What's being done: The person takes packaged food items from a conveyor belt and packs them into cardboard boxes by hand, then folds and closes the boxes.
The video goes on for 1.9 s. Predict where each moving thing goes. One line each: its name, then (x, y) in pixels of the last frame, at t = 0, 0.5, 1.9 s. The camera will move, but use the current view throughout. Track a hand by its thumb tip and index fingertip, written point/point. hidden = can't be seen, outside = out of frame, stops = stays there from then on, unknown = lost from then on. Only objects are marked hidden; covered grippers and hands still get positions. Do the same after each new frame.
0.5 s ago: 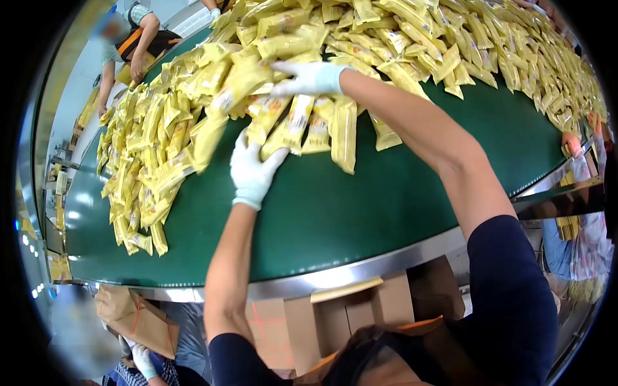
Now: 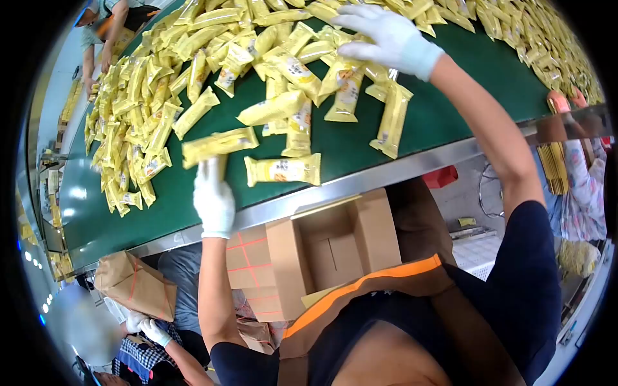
yellow snack packet: (283, 170) (295, 167) (294, 126)
yellow snack packet: (391, 120) (402, 133) (401, 115)
bunch of yellow snack packets: (346, 69) (368, 97) (357, 96)
yellow snack packet: (298, 127) (298, 127) (302, 106)
left hand: (218, 182)/(215, 154) (264, 175)/(276, 134) (288, 144)/(283, 101)
right hand: (347, 63)/(337, 33) (417, 132)/(402, 123) (373, 114)/(375, 84)

